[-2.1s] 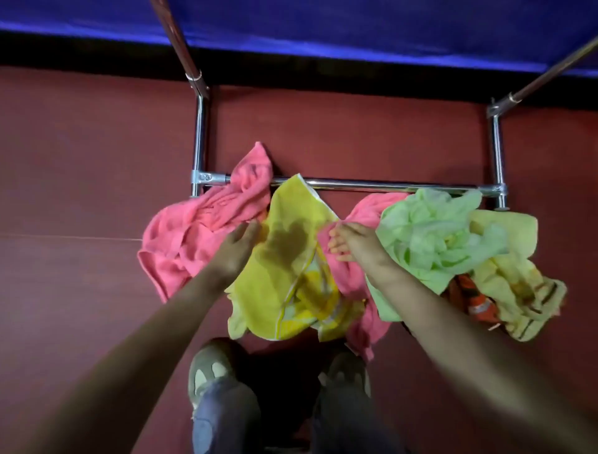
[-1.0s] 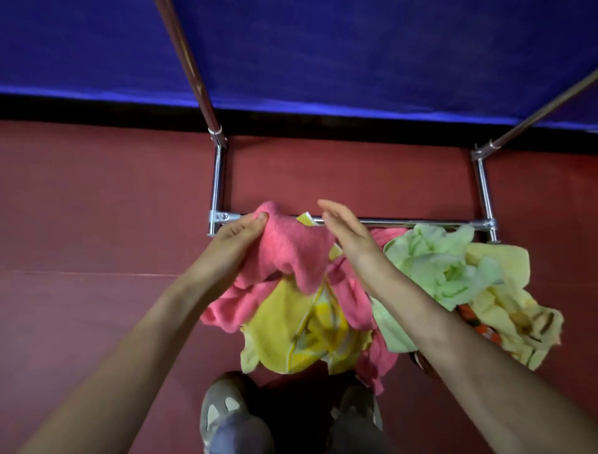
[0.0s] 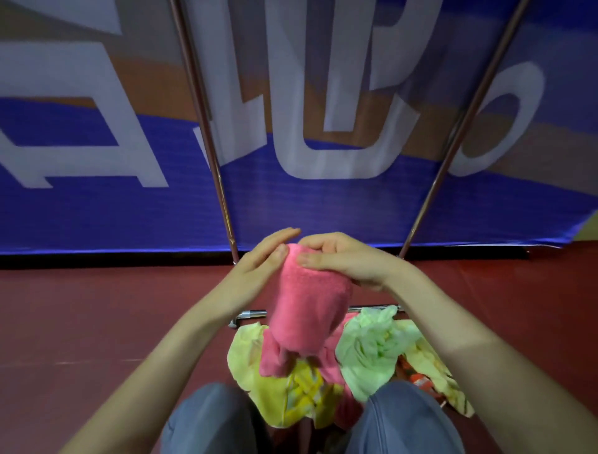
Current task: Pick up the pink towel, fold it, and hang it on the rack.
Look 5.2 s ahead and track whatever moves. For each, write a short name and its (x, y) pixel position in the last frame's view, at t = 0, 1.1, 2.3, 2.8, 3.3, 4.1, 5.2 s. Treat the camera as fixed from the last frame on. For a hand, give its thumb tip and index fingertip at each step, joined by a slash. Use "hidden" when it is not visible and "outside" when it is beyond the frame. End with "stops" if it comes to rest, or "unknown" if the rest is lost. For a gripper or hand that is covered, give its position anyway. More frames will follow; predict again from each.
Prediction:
pink towel: (304, 309) (332, 383) (341, 370) (331, 423) (324, 412) (328, 349) (351, 370)
left hand: (292, 243)/(306, 233) (257, 274)/(245, 291) (274, 270)/(283, 271) (334, 287)/(341, 286) (321, 293)/(327, 285) (256, 233)/(259, 227) (220, 132)/(240, 156)
right hand: (295, 257)/(288, 260) (399, 309)/(415, 326) (404, 261)/(405, 254) (361, 246)/(330, 287) (354, 252)/(314, 288) (397, 244)/(403, 250) (454, 137)/(454, 129)

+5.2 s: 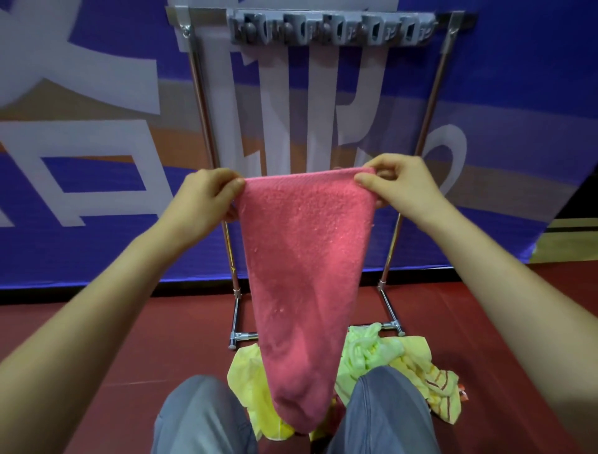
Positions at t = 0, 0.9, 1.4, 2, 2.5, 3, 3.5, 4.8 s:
pink towel: (304, 286) (303, 340) (298, 327) (298, 305) (296, 321) (286, 305) (292, 309) (293, 302)
left hand: (239, 177)/(248, 188) (303, 239)/(309, 248) (288, 238)/(296, 237) (267, 195)/(275, 202) (312, 214)/(306, 222) (291, 173)/(284, 193) (225, 219)/(217, 238) (245, 223)/(254, 240)
right hand: (355, 176)/(355, 173) (316, 221)/(298, 245) (313, 249)/(311, 246) (316, 207)/(308, 202) (300, 226)/(304, 223) (300, 287)/(289, 280) (311, 284)/(309, 287) (336, 302)/(324, 320)

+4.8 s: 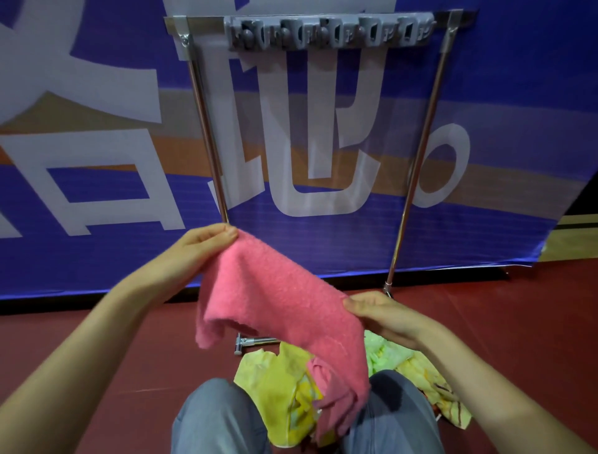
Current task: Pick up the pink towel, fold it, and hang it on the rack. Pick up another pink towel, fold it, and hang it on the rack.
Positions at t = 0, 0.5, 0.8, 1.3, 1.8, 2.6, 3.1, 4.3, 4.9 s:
pink towel: (294, 309) (352, 317) (350, 310) (346, 329) (328, 242) (211, 45) (193, 28) (250, 124) (250, 124)
left hand: (243, 230)/(253, 247) (318, 217)/(338, 249) (340, 222)/(358, 239) (338, 215)/(360, 239) (309, 158)/(344, 204) (237, 65)/(274, 102) outside/(239, 27) (257, 183)/(263, 186) (281, 319)/(293, 335)
right hand: (338, 309)/(327, 326) (333, 223)/(316, 246) (347, 234)/(337, 262) (331, 216)/(314, 240) (328, 186)/(303, 210) (258, 87)/(241, 100) (233, 18)/(225, 33) (296, 195)/(285, 202) (321, 336)/(317, 345)

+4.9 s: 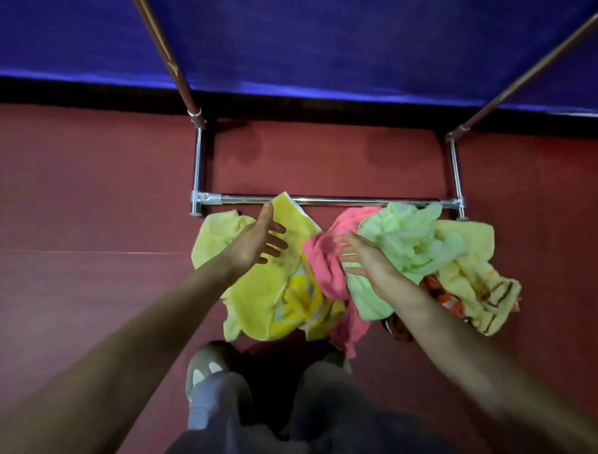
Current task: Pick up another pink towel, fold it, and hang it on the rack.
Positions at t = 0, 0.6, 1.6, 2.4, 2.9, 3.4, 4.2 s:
pink towel with woven stripes: (335, 267) (338, 264) (314, 273) hidden hidden hidden hidden
left hand: (268, 202)/(290, 234) (269, 230)/(291, 253) (443, 61)/(369, 167) unknown
right hand: (343, 233)/(329, 241) (310, 237)/(306, 242) (414, 130)/(358, 81) unknown

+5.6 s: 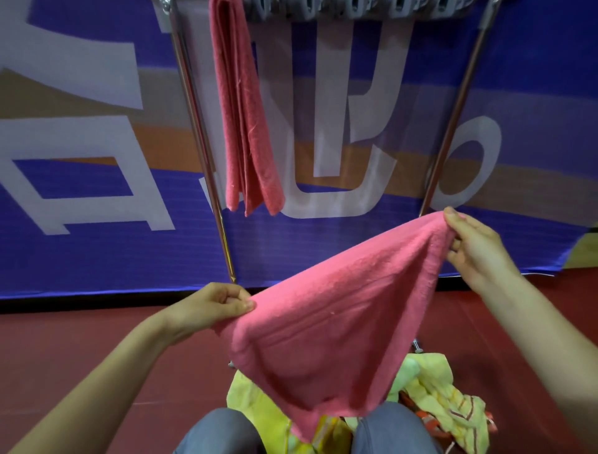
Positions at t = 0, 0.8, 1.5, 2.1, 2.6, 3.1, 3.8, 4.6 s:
pink towel with woven stripes: (336, 323) (330, 354) (322, 366) (318, 370) (314, 363) (310, 344) (321, 313) (308, 375)
left hand: (256, 303)/(252, 313) (314, 279)/(320, 282) (305, 273)/(310, 287) (297, 299)/(313, 307) (275, 284)/(290, 296) (255, 265)/(266, 275) (251, 228)/(268, 234) (309, 293)/(315, 290)
right hand: (442, 207)/(440, 210) (321, 271)/(314, 286) (348, 267)/(308, 274) (325, 276)/(304, 301) (316, 327)/(321, 321) (355, 284)/(361, 287) (376, 221)/(380, 224) (330, 261)/(299, 297)

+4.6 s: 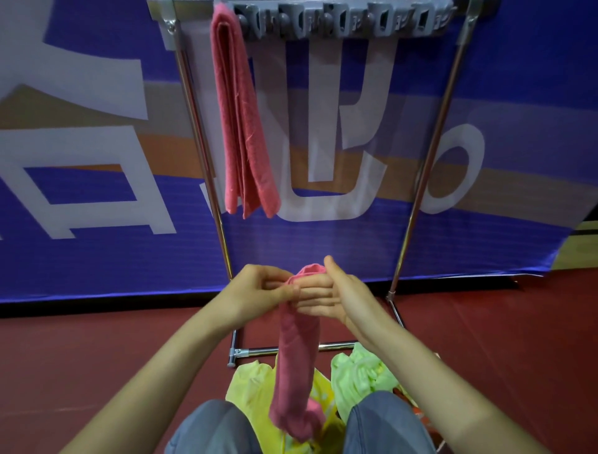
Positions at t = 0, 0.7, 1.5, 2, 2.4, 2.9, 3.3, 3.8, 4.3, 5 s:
pink towel with woven stripes: (299, 356) (298, 337) (297, 326) (286, 323) (326, 349) (287, 307) (343, 311) (343, 266) (313, 116) (280, 97)
left hand: (300, 283)/(306, 282) (271, 269)/(289, 270) (278, 200)/(274, 218) (194, 248)/(190, 261) (307, 257)/(315, 280) (269, 229)/(282, 244) (326, 210)/(351, 229) (347, 170)/(363, 176) (298, 30)/(326, 59) outside/(260, 30)
right hand: (319, 254)/(291, 286) (319, 275)/(319, 280) (313, 329)/(303, 330) (315, 309)/(306, 318) (307, 263)/(297, 276) (341, 269)/(312, 279) (347, 218)/(320, 229) (365, 178)/(338, 182) (318, 41)/(295, 50) (270, 5)/(269, 29)

